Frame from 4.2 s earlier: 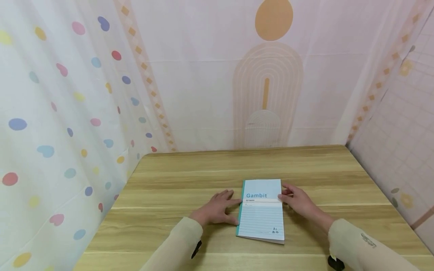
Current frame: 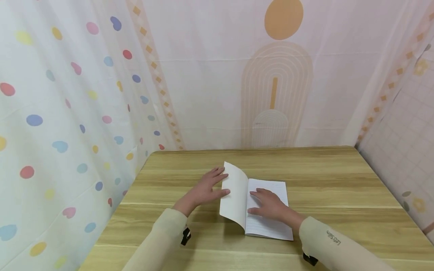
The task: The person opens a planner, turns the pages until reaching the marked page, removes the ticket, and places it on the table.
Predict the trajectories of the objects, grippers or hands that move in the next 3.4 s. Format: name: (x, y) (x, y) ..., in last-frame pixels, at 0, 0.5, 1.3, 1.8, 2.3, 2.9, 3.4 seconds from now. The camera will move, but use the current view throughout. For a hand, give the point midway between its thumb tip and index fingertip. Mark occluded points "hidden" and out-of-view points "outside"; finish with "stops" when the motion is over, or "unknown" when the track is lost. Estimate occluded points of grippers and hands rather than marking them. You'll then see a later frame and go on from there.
left hand: (218, 182) (213, 190) (215, 204) (215, 205) unknown
right hand: (240, 201) (246, 205) (257, 206) (271, 193) (274, 190) (272, 192) (271, 182)

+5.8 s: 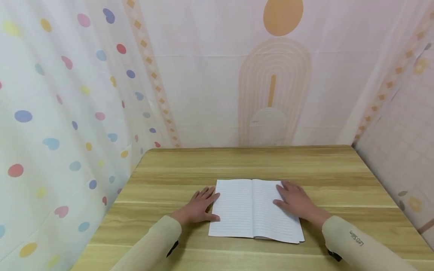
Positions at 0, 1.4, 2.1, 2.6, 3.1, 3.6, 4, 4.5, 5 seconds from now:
right hand: (265, 192) (271, 191) (269, 181) (256, 177) (235, 210) (239, 210) (267, 192) (273, 190) (271, 191)

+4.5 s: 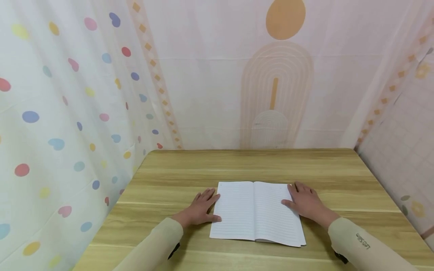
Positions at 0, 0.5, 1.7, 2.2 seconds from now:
right hand: (274, 193) (272, 194) (265, 176) (244, 188)

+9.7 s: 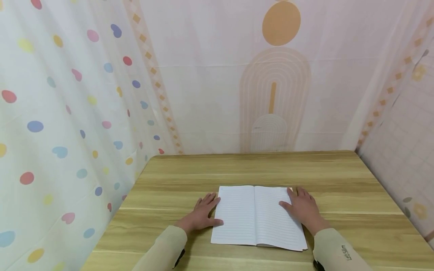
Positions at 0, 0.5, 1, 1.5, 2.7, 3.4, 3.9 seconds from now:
right hand: (274, 195) (271, 195) (276, 185) (268, 180) (236, 219) (274, 197) (276, 196)

